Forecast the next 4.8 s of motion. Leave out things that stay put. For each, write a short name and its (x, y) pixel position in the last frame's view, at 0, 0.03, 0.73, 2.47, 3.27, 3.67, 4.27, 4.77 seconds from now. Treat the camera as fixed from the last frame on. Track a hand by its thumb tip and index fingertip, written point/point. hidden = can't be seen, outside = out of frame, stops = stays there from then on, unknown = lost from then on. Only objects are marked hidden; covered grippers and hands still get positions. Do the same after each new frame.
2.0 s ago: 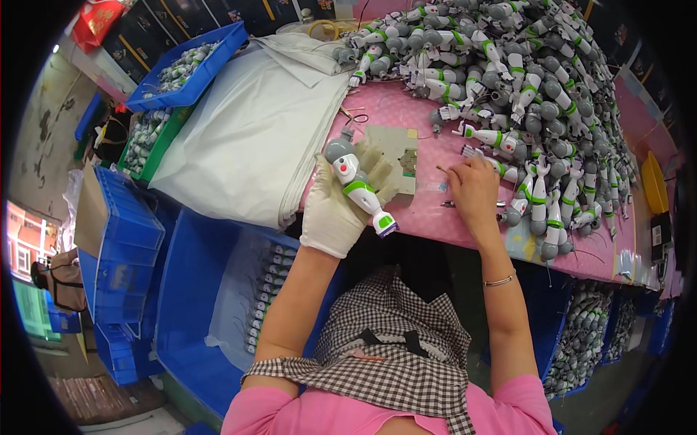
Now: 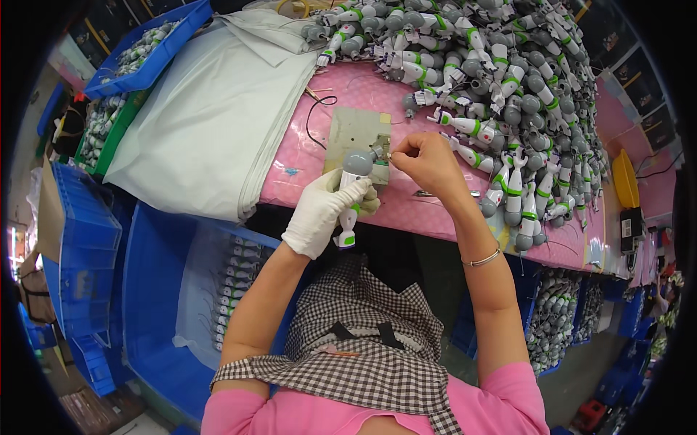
white, green and gray toy robot arm: (352, 196) (351, 195) (345, 200) (199, 180) hidden hidden hidden hidden
white, green and gray toy robot arm: (498, 187) (498, 187) (498, 187) (498, 187) (498, 187) (513, 166) (367, 158) (341, 188)
left hand: (363, 179)/(368, 183) (363, 180)/(367, 183) (363, 191)/(364, 188) (180, 162)/(190, 156) (236, 185)/(243, 171) (356, 217)/(362, 193) (343, 126)/(345, 119) (301, 136)/(349, 139)
right hand: (397, 158)/(401, 161) (396, 159)/(400, 162) (402, 153)/(405, 155) (460, 193)/(456, 181) (518, 184)/(514, 173) (505, 177)/(504, 154) (420, 195)/(394, 182) (387, 222)/(377, 210)

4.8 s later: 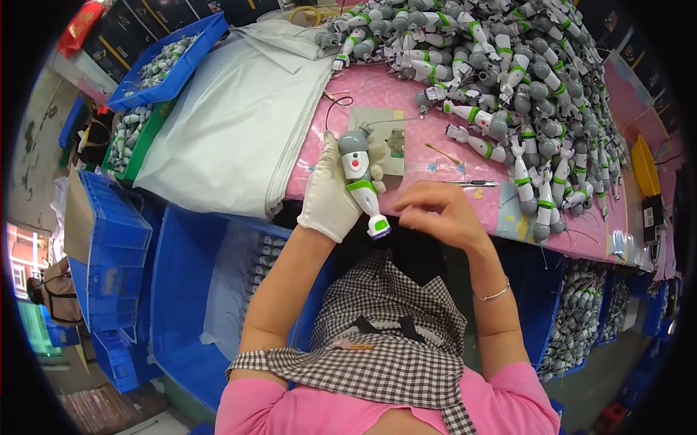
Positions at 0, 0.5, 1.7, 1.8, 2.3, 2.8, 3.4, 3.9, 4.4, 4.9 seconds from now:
white, green and gray toy robot arm: (360, 183) (368, 235) (362, 196) (328, 203) (224, 335) (263, 353) hidden hidden hidden hidden
white, green and gray toy robot arm: (474, 114) (474, 114) (474, 114) (474, 114) (487, 92) (497, 100) (389, 179) (357, 179) (356, 200) (358, 237)
left hand: (321, 136)/(366, 137) (364, 200)/(386, 209) (368, 177)/(375, 179) (327, 188)/(333, 187) (220, 325)/(220, 330) (258, 345)/(260, 350) (260, 228)/(287, 222) (334, 150)/(340, 139) (321, 161)/(362, 159) (332, 192)/(378, 201)
right hand: (405, 214)/(395, 202) (437, 150)/(426, 143) (419, 147)/(419, 147) (441, 132)/(434, 126) (493, 85)/(477, 87) (509, 106)/(500, 102) (406, 222)/(374, 205) (411, 208)/(381, 197) (371, 276)/(358, 240) (429, 164)/(414, 159)

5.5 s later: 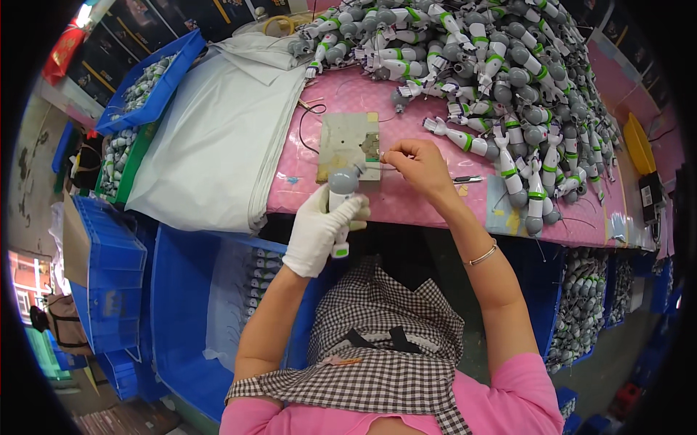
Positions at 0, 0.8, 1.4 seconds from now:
white, green and gray toy robot arm: (342, 209) (338, 204) (243, 369)
left hand: (358, 199)/(358, 195) (338, 183)/(348, 179) (239, 357)/(238, 363)
right hand: (389, 151)/(387, 155) (403, 137)/(403, 143) (477, 122)/(478, 107)

